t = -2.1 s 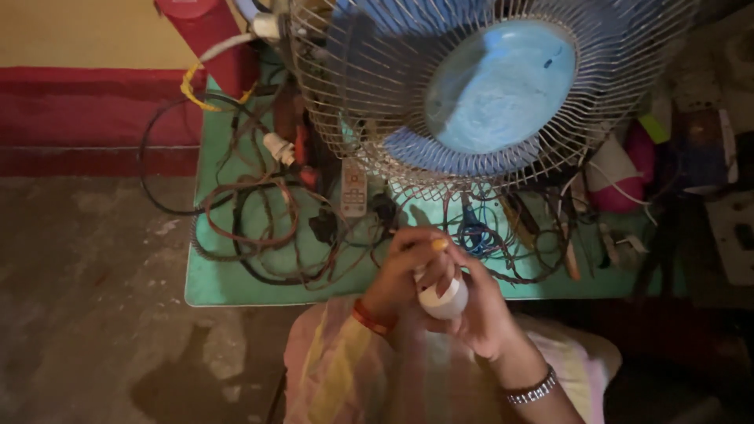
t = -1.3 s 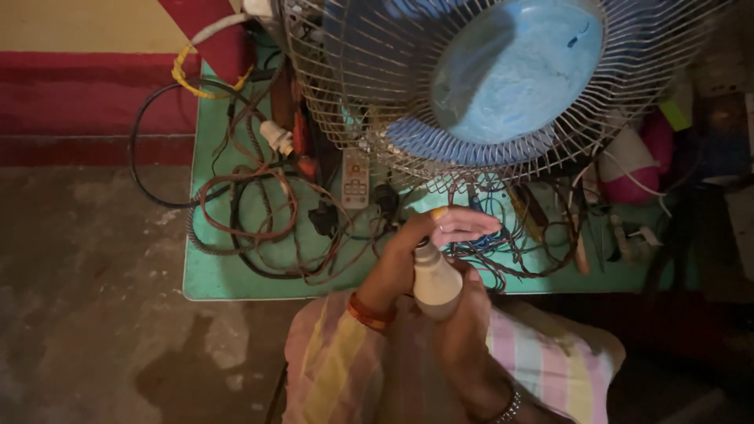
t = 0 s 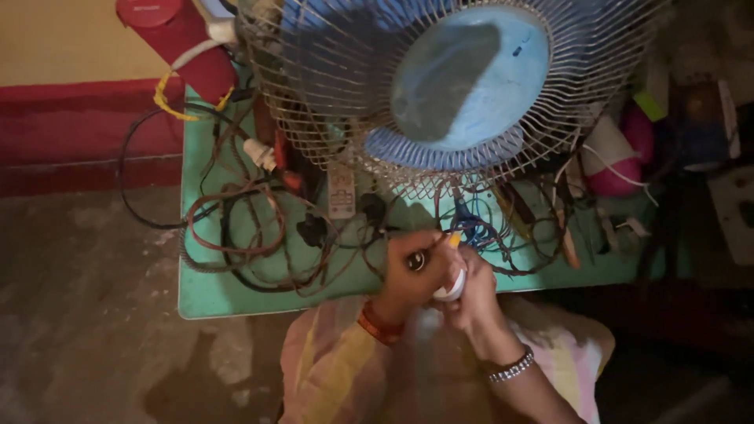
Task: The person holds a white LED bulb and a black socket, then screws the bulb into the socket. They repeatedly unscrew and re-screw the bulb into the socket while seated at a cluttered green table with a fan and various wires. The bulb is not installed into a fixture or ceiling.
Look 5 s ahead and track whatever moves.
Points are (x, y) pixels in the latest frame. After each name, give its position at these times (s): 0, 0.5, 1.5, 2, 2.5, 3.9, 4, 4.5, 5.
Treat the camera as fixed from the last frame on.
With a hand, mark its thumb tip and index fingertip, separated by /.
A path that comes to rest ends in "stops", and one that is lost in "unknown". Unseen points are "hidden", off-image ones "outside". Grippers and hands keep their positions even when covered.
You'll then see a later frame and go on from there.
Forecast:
white LED bulb: (448, 280) (442, 280) (436, 285) (432, 275) (433, 269) (416, 257) (417, 257) (424, 253) (486, 255)
left hand: (450, 252)/(448, 259) (438, 247)/(437, 246) (461, 265)/(477, 248) (451, 247)/(462, 237) (447, 224)/(464, 221) (397, 211)/(410, 209) (398, 209)/(410, 210) (403, 212)/(412, 207) (479, 283)/(460, 229)
right hand: (462, 249)/(446, 252) (451, 238)/(432, 254) (454, 237)/(421, 252) (448, 238)/(414, 247) (449, 239)/(436, 246) (441, 251)/(415, 243) (426, 256)/(411, 245) (408, 269)/(431, 239) (487, 261)/(491, 230)

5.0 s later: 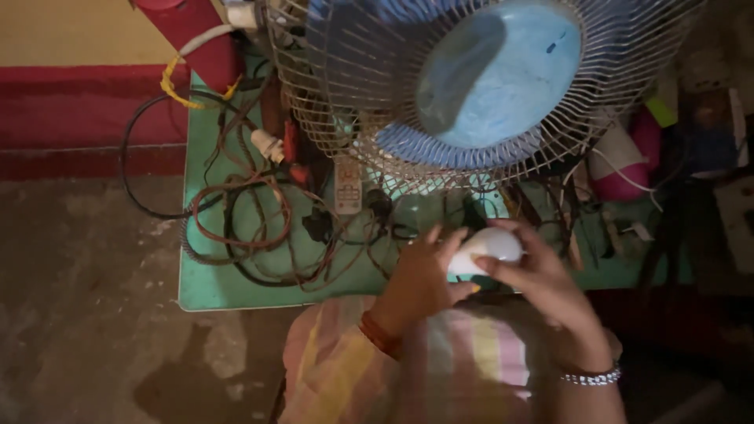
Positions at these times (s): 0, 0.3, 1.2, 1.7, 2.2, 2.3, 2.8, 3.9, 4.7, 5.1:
white LED bulb: (484, 251) (452, 233) (436, 218) (437, 219) (438, 217) (438, 218) (438, 215) (443, 228) (453, 241) (457, 242)
screwdriver with dark red handle: (528, 210) (528, 210) (601, 275) (471, 287) (472, 287) (469, 286) (476, 283) (551, 219) (539, 203) (539, 203)
left hand: (477, 280)/(458, 225) (466, 261)/(443, 229) (450, 242)/(426, 230) (440, 240)/(427, 225) (440, 238)/(426, 222) (440, 238)/(426, 223) (445, 239)/(426, 227) (448, 247)/(427, 237) (451, 261)/(444, 226) (441, 225)/(442, 214)
right hand: (485, 257)/(489, 226) (524, 225)/(529, 215) (617, 310)/(600, 301) (472, 320)/(483, 310) (475, 323)/(485, 315) (474, 325)/(485, 320) (481, 320)/(488, 314) (534, 232)/(547, 227) (477, 230)/(472, 221) (483, 222)/(462, 234)

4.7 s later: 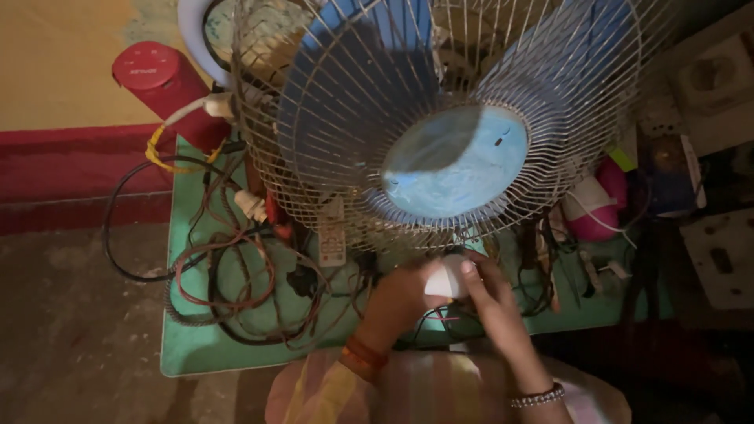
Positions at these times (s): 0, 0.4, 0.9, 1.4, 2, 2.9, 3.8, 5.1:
white LED bulb: (448, 277) (451, 278) (430, 298) (442, 320) (430, 322) (443, 307) stops
left hand: (447, 298)/(438, 262) (434, 264)/(435, 251) (418, 252)/(420, 251) (461, 287)/(471, 280) (457, 307)/(463, 295) (444, 283)/(456, 277) (449, 278)/(461, 253) (448, 269)/(462, 257)
right hand: (470, 266)/(465, 256) (475, 258)/(456, 269) (444, 275)/(420, 288) (447, 277)/(426, 291) (433, 282)/(411, 297) (452, 278)/(434, 279) (458, 274)/(435, 289) (455, 280)/(441, 280)

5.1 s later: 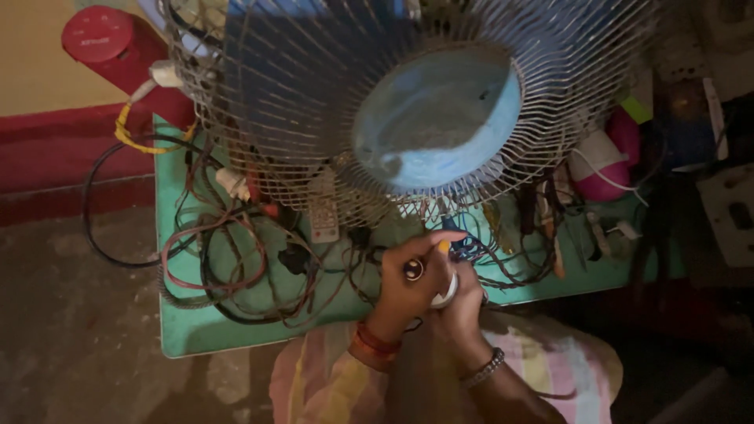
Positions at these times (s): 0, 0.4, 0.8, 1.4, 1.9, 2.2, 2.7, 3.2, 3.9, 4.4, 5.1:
white LED bulb: (442, 287) (430, 287) (431, 292) (425, 288) (427, 291) (437, 294) (430, 290) (430, 292) (433, 295) (432, 293) (426, 292)
left hand: (445, 252)/(460, 239) (427, 253)/(444, 236) (418, 239)/(438, 232) (396, 245)/(400, 238) (396, 246)/(400, 241) (416, 255)/(419, 270) (401, 251)/(413, 279) (399, 249)/(403, 281) (413, 250)/(421, 272) (401, 250)/(415, 278) (397, 256)/(402, 285)
right hand: (457, 260)/(442, 260) (458, 257)/(437, 256) (466, 267)/(441, 256) (452, 273)/(438, 271) (450, 254)/(421, 269) (446, 257)/(424, 263) (444, 263)/(418, 262) (429, 280)/(429, 264) (446, 262)/(422, 273) (435, 300)/(442, 276) (449, 265)/(429, 277)

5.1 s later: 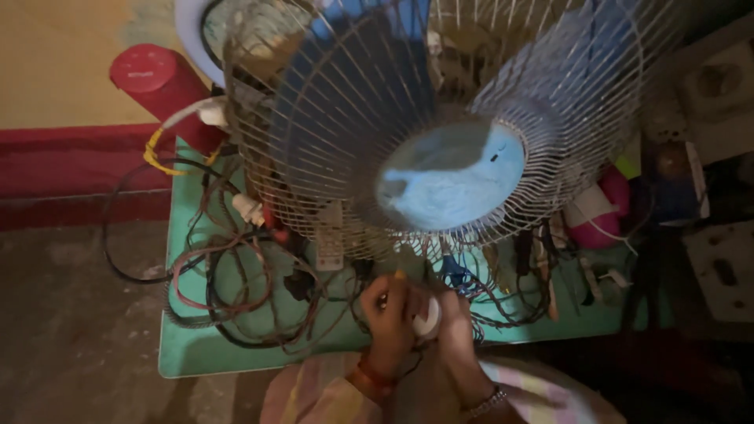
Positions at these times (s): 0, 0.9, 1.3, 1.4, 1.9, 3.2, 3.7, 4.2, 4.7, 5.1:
white LED bulb: (425, 314) (425, 306) (427, 305) (429, 304) (458, 299) (462, 347) (630, 279) (633, 261) (631, 257) (604, 256)
left hand: (402, 275)/(404, 305) (384, 260)/(394, 270) (389, 256)/(395, 274) (391, 257)/(404, 262) (397, 275)/(412, 259) (332, 243)/(336, 245) (326, 241)/(334, 241) (330, 243)/(338, 248) (374, 262)/(366, 252) (380, 260)/(377, 252)
right hand: (448, 289)/(427, 300) (458, 280)/(424, 298) (449, 305)/(429, 298) (452, 303)/(429, 296) (480, 297)/(457, 285) (483, 385)/(448, 331) (651, 318)/(609, 276) (663, 300)/(616, 259) (650, 292)/(619, 250) (631, 286)/(605, 247)

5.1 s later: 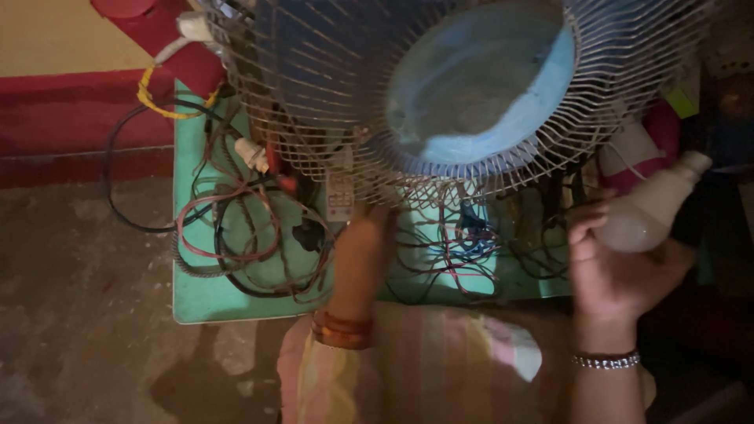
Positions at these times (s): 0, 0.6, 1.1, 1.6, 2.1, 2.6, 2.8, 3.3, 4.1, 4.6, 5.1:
white LED bulb: (650, 207) (497, 260) (490, 242) (489, 240) (488, 236) (498, 235) (499, 237) (496, 240) (478, 244) (469, 259) (461, 270)
black bulb socket with wires: (370, 218) (365, 215) (360, 212) (362, 213) (377, 228) (396, 241) (403, 242) (407, 245) (402, 244) (402, 246) (400, 250)
left hand: (393, 216)/(389, 208) (413, 217)/(405, 209) (346, 206)/(339, 195) (376, 215)/(351, 198) (379, 245)/(365, 202) (395, 260)/(401, 217) (399, 260)/(410, 217) (402, 263)/(420, 216) (393, 218)/(407, 213) (388, 211)/(390, 226) (387, 211)/(387, 231)
right hand: (680, 242)/(652, 197) (551, 259)/(485, 238) (519, 254)/(490, 216) (505, 257)/(500, 218) (500, 267)/(500, 210) (514, 274)/(522, 205) (512, 271)/(522, 206) (509, 273)/(518, 215) (486, 276)/(495, 223) (473, 298)/(473, 244) (452, 305)/(458, 255)

